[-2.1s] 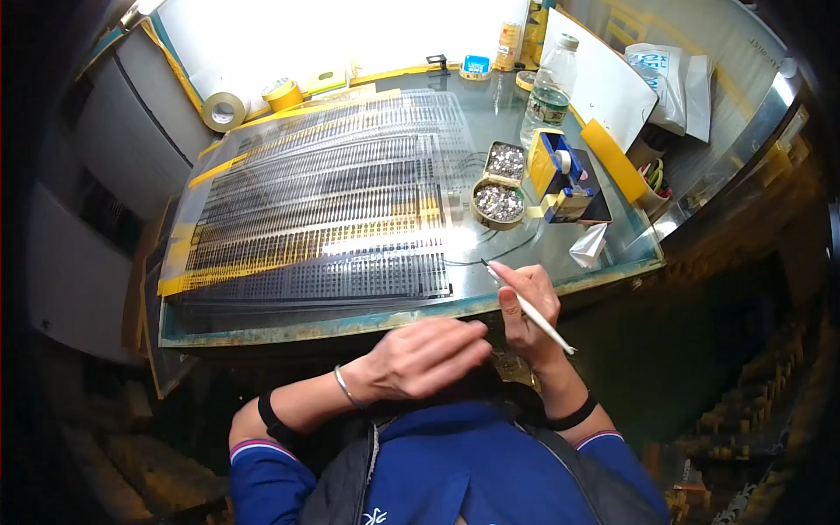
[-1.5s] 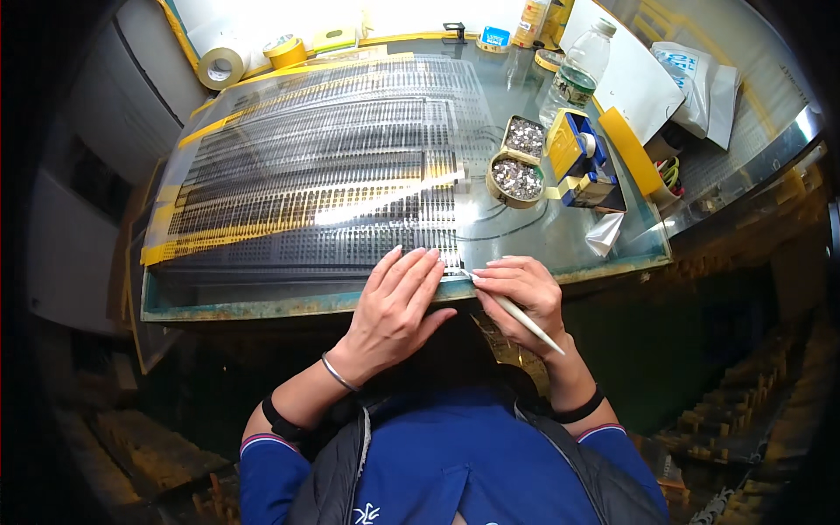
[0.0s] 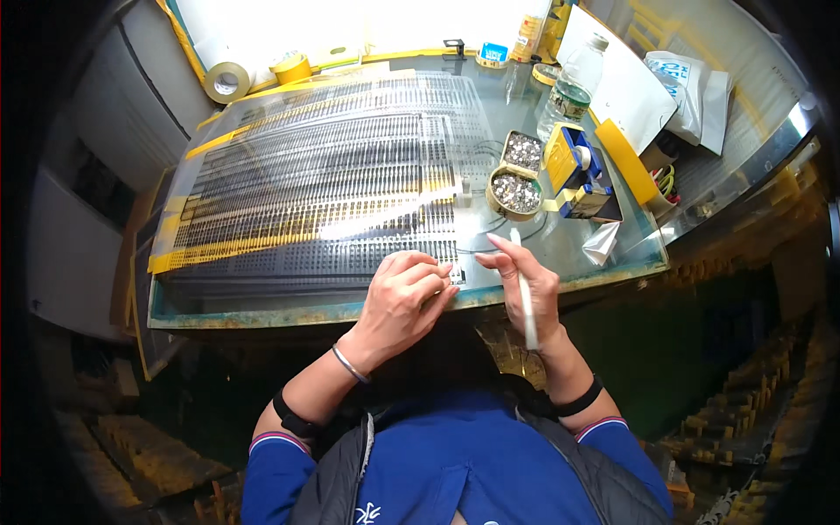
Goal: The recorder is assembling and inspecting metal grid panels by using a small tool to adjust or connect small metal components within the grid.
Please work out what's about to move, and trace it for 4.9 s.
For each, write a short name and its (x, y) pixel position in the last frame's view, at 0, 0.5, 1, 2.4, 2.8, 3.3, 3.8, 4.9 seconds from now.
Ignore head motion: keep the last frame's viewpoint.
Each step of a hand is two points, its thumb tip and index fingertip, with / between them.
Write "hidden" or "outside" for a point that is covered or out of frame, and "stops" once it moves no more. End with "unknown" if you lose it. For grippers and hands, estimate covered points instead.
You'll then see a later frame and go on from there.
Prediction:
white-handled craft knife: (524, 289) (501, 295) (540, 300) (531, 307) (529, 310) (526, 315) (525, 313) (657, 324)
left hand: (451, 298)/(449, 282) (456, 281)/(454, 275) (448, 258)/(457, 262) (458, 278)/(462, 261) (459, 278)/(462, 261) (459, 283)/(460, 268) (460, 279)/(464, 271) (416, 275)/(428, 278)
right hand: (491, 265)/(492, 246) (472, 279)/(474, 267) (476, 271)/(486, 249) (474, 277)/(496, 260) (471, 277)/(493, 264) (471, 281)/(490, 270) (469, 281)/(494, 279) (644, 295)/(654, 299)

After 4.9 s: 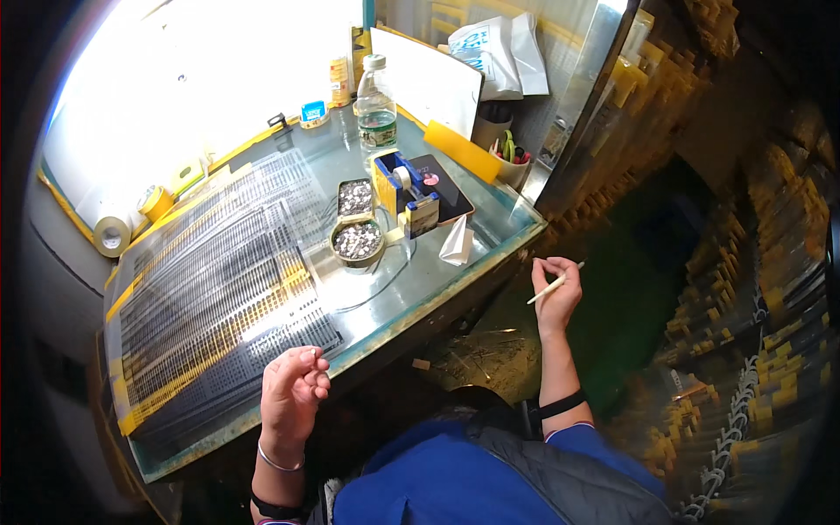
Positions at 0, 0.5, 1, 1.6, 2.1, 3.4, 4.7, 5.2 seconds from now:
white-handled craft knife: (555, 283) (551, 296) (388, 281) stops
folded white tissue: (455, 244) (455, 244) (455, 244) (472, 266) (345, 359) (355, 344) (352, 355) (378, 317)
left hand: (302, 353)/(315, 350) (312, 360)/(325, 355) (317, 373)/(330, 371) (327, 373)/(339, 371) (334, 363)/(349, 364) (325, 363)/(345, 351) (327, 367)/(340, 364) (318, 364)/(342, 344)
right hand: (538, 261)/(550, 259) (544, 265)/(553, 248) (411, 267)/(405, 244) (469, 296)/(474, 262) (368, 360)/(338, 341) (359, 350)/(341, 332) (354, 355)/(341, 354) (363, 324)/(356, 305)

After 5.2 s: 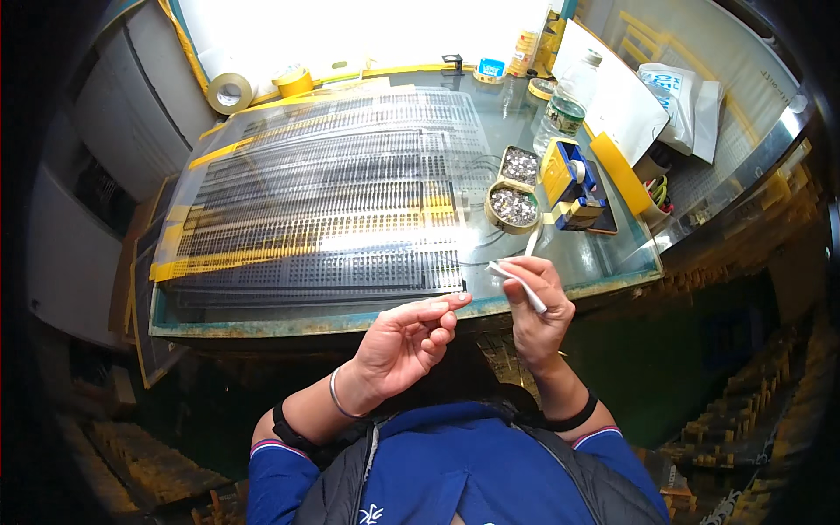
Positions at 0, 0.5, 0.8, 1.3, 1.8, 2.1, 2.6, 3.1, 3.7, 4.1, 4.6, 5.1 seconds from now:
folded white tissue: (520, 285) (478, 311) (553, 285) (601, 253) stops
black grid-patterned transparent sheets: (315, 239) (315, 239) (315, 239) (315, 239) (315, 239) (315, 239) (315, 239) (315, 239) (293, 250) (276, 250) (272, 249) (281, 247)
tiny metal pin: (463, 297) (459, 314) (467, 301) hidden hidden hidden hidden hidden hidden hidden hidden hidden
left hand: (435, 304)/(466, 294) (442, 309)/(457, 314) (438, 304)/(463, 302) (469, 232)/(470, 239) (500, 191)/(502, 182) (496, 190)/(497, 181) (507, 167)/(498, 172) (200, 270)/(186, 262) (184, 276)/(195, 286) (175, 288)/(187, 291) (159, 297)/(176, 292) (160, 289)/(177, 282)
right hand: (497, 285)/(502, 265) (472, 315)/(463, 306) (541, 278)/(543, 270) (546, 247)/(564, 228) (535, 244)/(538, 231) (537, 243)/(539, 232) (536, 240)/(536, 228) (527, 249)/(526, 237) (468, 251)/(466, 222) (485, 251)/(474, 223) (486, 251)/(472, 222) (480, 260)/(467, 229)

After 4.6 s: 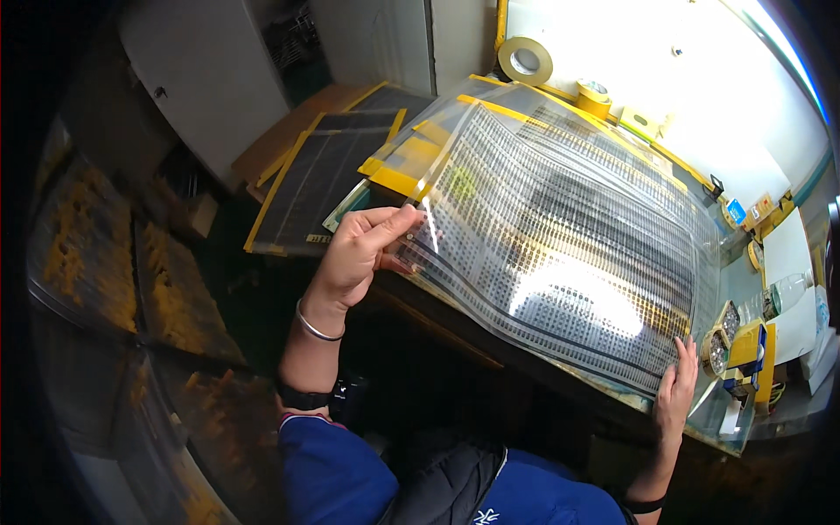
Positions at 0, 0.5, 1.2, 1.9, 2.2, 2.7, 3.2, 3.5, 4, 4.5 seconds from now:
white-handled craft knife: (703, 396) (703, 396) (703, 396) (703, 396) (703, 396) (703, 396) (703, 396) (711, 420) (670, 431) (656, 441)
black grid-patterned transparent sheets: (551, 256) (566, 264) (596, 283) (585, 335) (650, 284) (648, 262) stops
left hand: (407, 210)/(428, 220) (413, 203)/(433, 210) (625, 409)/(665, 383) (535, 463)/(564, 459) (528, 388)/(559, 401) (604, 403)/(633, 364) (600, 399)/(625, 381) (608, 409)/(640, 381) (612, 412)/(641, 387) (615, 408)/(643, 388)
right hand: (674, 369)/(679, 341) (667, 374)/(675, 344) (693, 401)/(701, 383) (656, 355)/(653, 334) (691, 376)/(696, 356) (701, 396)/(702, 378) (701, 405)/(700, 398) (694, 417)/(712, 412) (655, 411)/(660, 402) (644, 415)/(654, 408)

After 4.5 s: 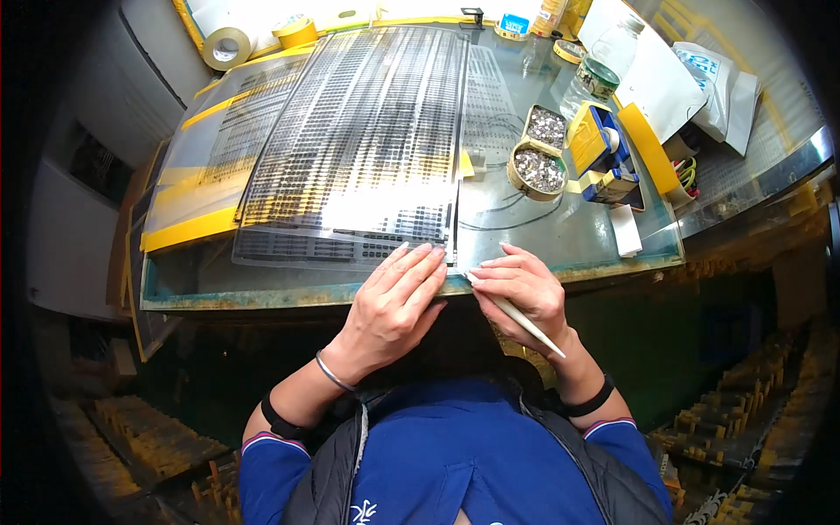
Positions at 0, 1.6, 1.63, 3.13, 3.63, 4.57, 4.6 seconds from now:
white-handled craft knife: (516, 315) (507, 291) (506, 291) (490, 290) (496, 285) (672, 311) (670, 313)
left hand: (437, 304)/(446, 268) (446, 261)/(447, 253) (446, 263)/(445, 256) (444, 290)/(452, 267) (449, 287)/(452, 272) (446, 263)/(451, 257) (448, 262)/(452, 255)
right hand: (481, 293)/(480, 282) (479, 260)/(473, 248) (478, 261)/(473, 249) (467, 267)/(472, 263) (472, 261)/(486, 269) (676, 284)/(680, 292) (676, 288)/(680, 296)

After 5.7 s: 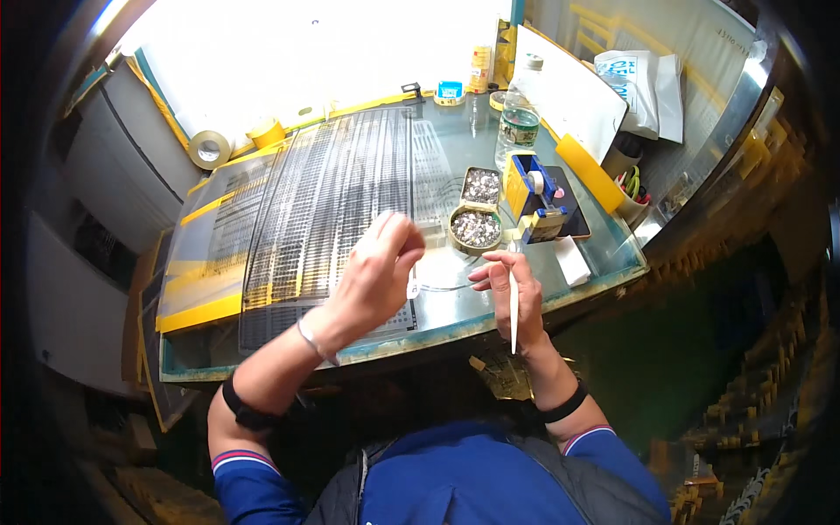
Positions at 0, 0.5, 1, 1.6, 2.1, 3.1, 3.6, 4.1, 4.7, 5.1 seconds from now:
white-handled craft knife: (513, 297) (516, 297) (510, 299) (475, 357) (479, 355) (457, 336) (457, 338) (461, 338) (458, 337) (467, 324)
black grid-patterned transparent sheets: (331, 217) (331, 217) (331, 217) (331, 217) (331, 217) (334, 234) stops
left hand: (415, 253)/(413, 243) (469, 212)/(470, 202) (411, 334)/(391, 298) (407, 361)/(409, 335) (404, 364)/(408, 344) (414, 338)/(410, 330) (407, 334)/(410, 327) (401, 339)/(405, 328) (412, 351)/(412, 337) (412, 348)/(410, 336)
right hand: (490, 266)/(486, 256) (496, 266)/(488, 263) (494, 278)/(481, 251) (445, 349)/(440, 342) (447, 347)/(442, 341) (422, 343)/(421, 313) (423, 336)/(425, 315) (426, 335)/(427, 317) (430, 328)/(430, 322) (435, 311)/(442, 302)

